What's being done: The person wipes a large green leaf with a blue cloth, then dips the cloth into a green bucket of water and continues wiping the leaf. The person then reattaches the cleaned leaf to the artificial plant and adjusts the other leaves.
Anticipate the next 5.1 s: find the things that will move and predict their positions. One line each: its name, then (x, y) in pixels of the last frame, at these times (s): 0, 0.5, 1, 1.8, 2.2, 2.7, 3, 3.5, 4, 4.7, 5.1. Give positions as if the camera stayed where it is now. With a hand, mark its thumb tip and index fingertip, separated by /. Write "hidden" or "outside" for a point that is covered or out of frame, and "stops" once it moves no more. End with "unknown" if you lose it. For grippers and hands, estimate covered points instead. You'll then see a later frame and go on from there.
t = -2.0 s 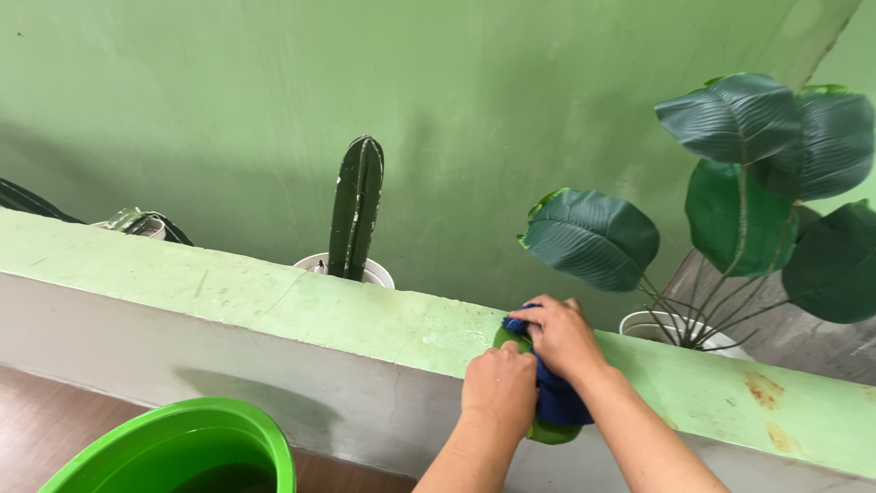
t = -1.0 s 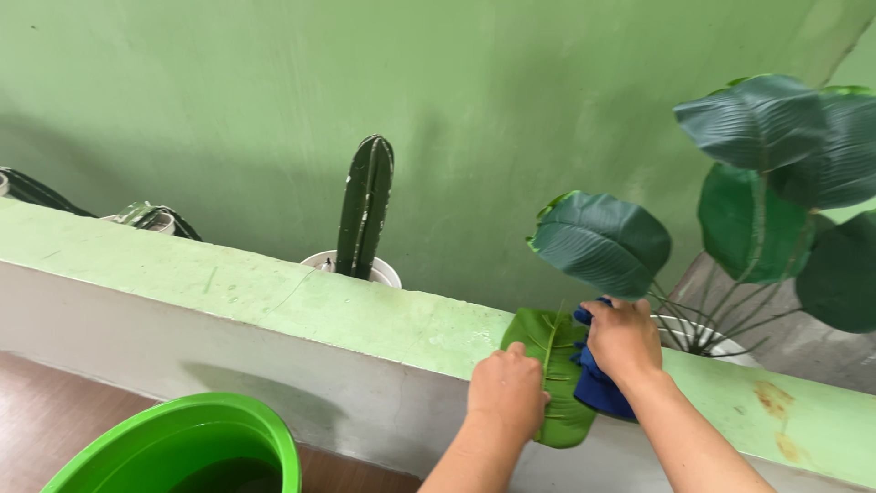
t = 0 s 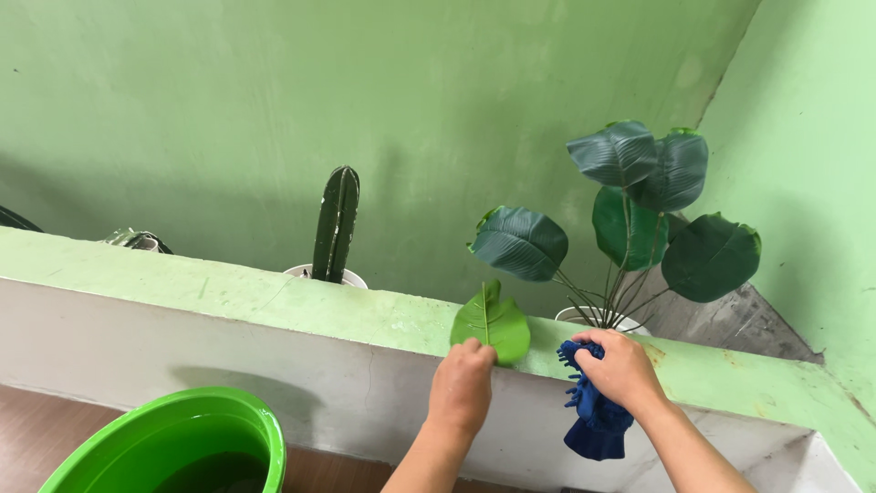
large green artificial leaf: (490, 326) (486, 326) (470, 341) (468, 316) (456, 321) stops
blue microfiber cloth: (595, 403) (599, 408) (574, 358) (515, 357) (508, 359) (506, 362) (506, 363) (519, 340) (469, 346) (471, 345) (465, 322)
left hand: (479, 365)/(488, 364) (470, 357)/(466, 354) (467, 381)/(457, 378) (463, 354)/(440, 345) (442, 354)/(429, 318) (441, 353)/(429, 324) (440, 355)/(430, 326) (440, 353)/(432, 324) (439, 353)/(430, 332) stops
right hand: (581, 354)/(577, 340) (584, 359)/(579, 345) (577, 327)/(578, 286) (486, 351)/(467, 333) (478, 353)/(460, 345) (480, 357)/(466, 354) (478, 357)/(461, 345) (511, 304)/(502, 290) (445, 344)/(429, 308) (442, 324)/(429, 305) (438, 306)/(431, 287)

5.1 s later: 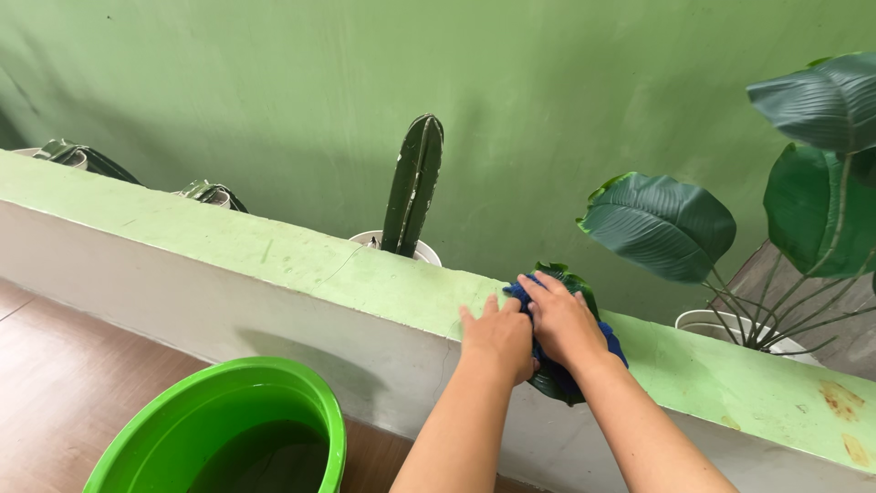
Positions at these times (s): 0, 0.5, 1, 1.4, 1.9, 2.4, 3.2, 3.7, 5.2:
blue microfiber cloth: (568, 329) (573, 321) (577, 326) (604, 344) (607, 376) (598, 371) (622, 362) (662, 384) (572, 367)
left hand: (527, 368)/(520, 329) (512, 345)/(520, 341) (504, 345)/(512, 341) (505, 341)/(512, 336) (508, 342)/(513, 334) (524, 344)/(515, 329) (527, 348)/(520, 324) (530, 346)/(518, 328) (521, 347)/(514, 332)
right hand: (534, 305)/(524, 278) (543, 299)/(536, 271) (554, 302)/(550, 271) (584, 319)/(579, 286) (569, 345)/(550, 317) (555, 328)/(538, 302) (591, 324)/(577, 299) (636, 339)/(621, 314) (543, 327)/(529, 299)

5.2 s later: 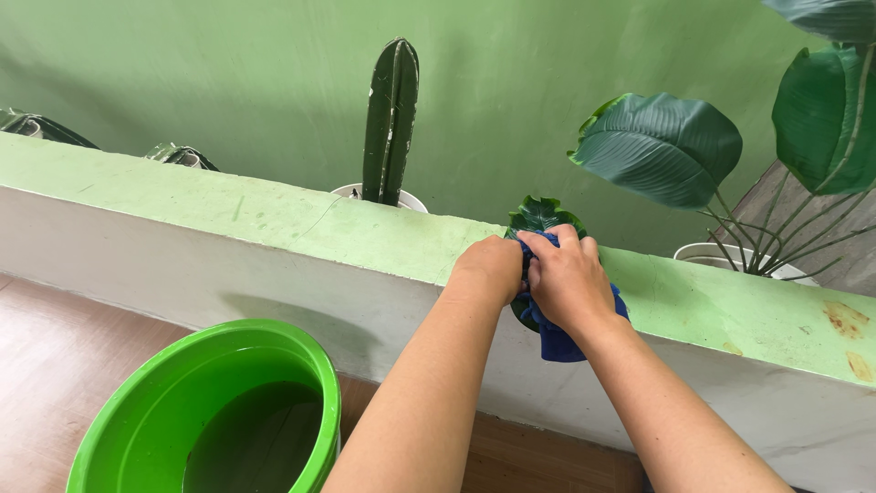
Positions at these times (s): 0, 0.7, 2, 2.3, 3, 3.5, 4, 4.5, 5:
large green artificial leaf: (546, 264) (552, 266) (553, 266) (549, 263) (558, 265) (564, 265) (560, 263) (553, 268) (552, 264)
blue microfiber cloth: (568, 301) (621, 293) (600, 280) (588, 302) (633, 302) (677, 297) (610, 244) (590, 268) (587, 271)
left hand: (514, 288)/(507, 273) (525, 288)/(508, 271) (526, 286)/(513, 269) (524, 286)/(516, 268) (528, 287)/(512, 277) (528, 283)/(512, 273) (530, 282)/(522, 259) (528, 283)/(515, 244) (527, 290)/(510, 228)
right hand: (536, 264)/(521, 236) (601, 258)/(587, 230) (590, 230)/(579, 198) (545, 272)/(527, 249) (607, 266)/(587, 241) (652, 247)/(641, 217) (596, 207)/(586, 169) (553, 254)/(529, 220) (558, 262)/(537, 220)

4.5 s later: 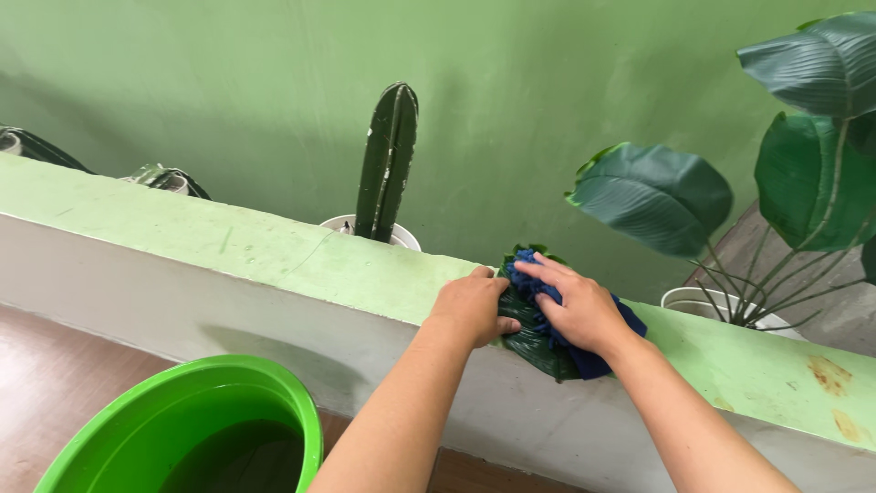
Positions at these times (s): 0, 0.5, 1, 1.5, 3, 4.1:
blue microfiber cloth: (578, 315) (574, 318) (574, 319) (579, 336) (594, 384) (718, 388)
left hand: (516, 327)/(503, 287) (514, 335)/(499, 270) (501, 299)/(494, 293) (479, 300)/(506, 283) (524, 302)/(501, 278) (531, 302)/(543, 285)
right hand: (541, 299)/(518, 264) (546, 308)/(525, 264) (546, 307)/(521, 272) (552, 327)/(517, 304) (582, 381)/(540, 371) (712, 329)/(674, 302)

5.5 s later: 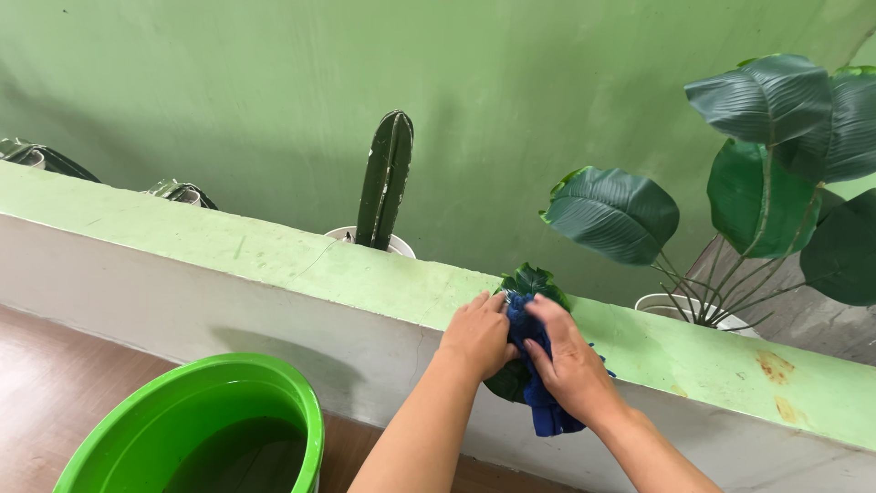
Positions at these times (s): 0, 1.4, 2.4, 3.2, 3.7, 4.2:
large green artificial leaf: (527, 333) (524, 335) (519, 346) stops
blue microfiber cloth: (550, 367) (545, 360) (539, 339) (541, 320) (545, 323) (548, 322)
left hand: (516, 353)/(505, 306) (518, 357)/(476, 276) (516, 363)/(484, 273) (519, 368)/(502, 297) stops
right hand: (528, 345)/(532, 306) (513, 314)/(500, 299) (514, 298)/(502, 282) (521, 282)/(513, 267) (540, 283)/(526, 267) (544, 287)/(533, 266)

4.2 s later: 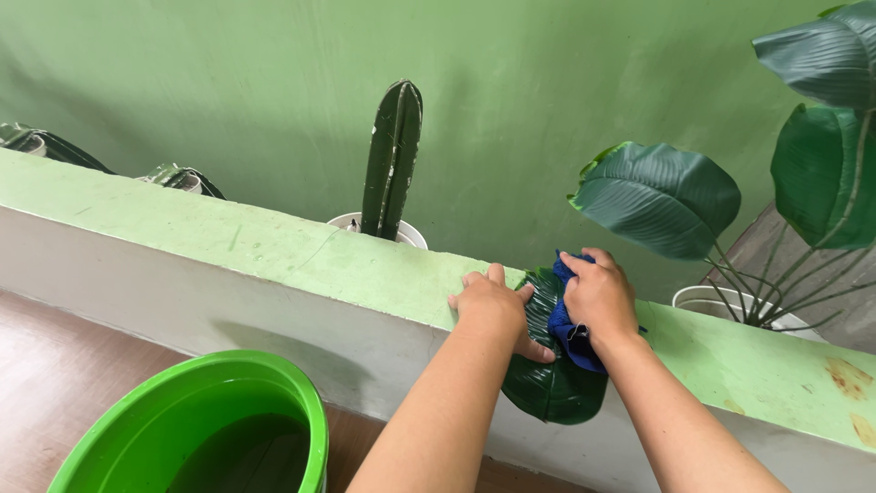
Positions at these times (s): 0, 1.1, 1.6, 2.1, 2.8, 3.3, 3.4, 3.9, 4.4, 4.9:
large green artificial leaf: (553, 346) (555, 330) (557, 310) (554, 302) (550, 299) stops
blue microfiber cloth: (580, 316) (639, 356) (684, 319) (624, 330) (623, 328) (624, 330) (625, 330) (628, 333) (631, 341) (631, 356)
left hand: (551, 368)/(527, 286) (554, 356)/(528, 281) (552, 321)/(518, 258) (549, 319)/(512, 271) (542, 315)/(543, 258) (538, 315)/(543, 268) (537, 313)/(548, 264) (537, 309)/(547, 285) (546, 329)/(530, 267) (541, 276)/(534, 284)
right hand: (577, 278)/(564, 254) (620, 321)/(590, 292) (690, 271)/(665, 243) (568, 302)/(556, 273) (569, 308)/(548, 280) (570, 318)/(544, 297) (568, 317)/(546, 296) (570, 316)/(548, 299) (578, 328)/(549, 314) (584, 348)/(557, 346)

